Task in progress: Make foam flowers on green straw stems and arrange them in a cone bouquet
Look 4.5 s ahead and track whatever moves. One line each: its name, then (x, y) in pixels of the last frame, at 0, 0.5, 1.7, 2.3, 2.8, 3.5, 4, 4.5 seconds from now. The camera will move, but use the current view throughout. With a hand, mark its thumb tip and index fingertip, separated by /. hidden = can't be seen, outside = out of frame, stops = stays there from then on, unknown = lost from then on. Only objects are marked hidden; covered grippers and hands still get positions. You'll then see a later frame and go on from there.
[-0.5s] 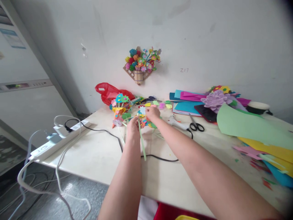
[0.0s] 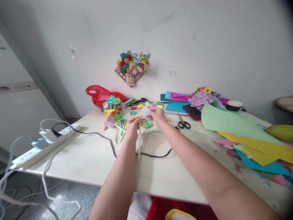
left hand: (141, 118)/(141, 118) (147, 120)/(146, 121) (147, 121)/(147, 121) (148, 121)/(147, 121) (148, 121)/(148, 120) (150, 121)/(147, 123) stops
right hand: (148, 111)/(149, 111) (151, 113)/(149, 113) (149, 118)/(146, 116) (152, 120)/(146, 113) (150, 118)/(146, 115) (149, 119)/(148, 121) (150, 118)/(155, 121) (151, 118)/(154, 121)

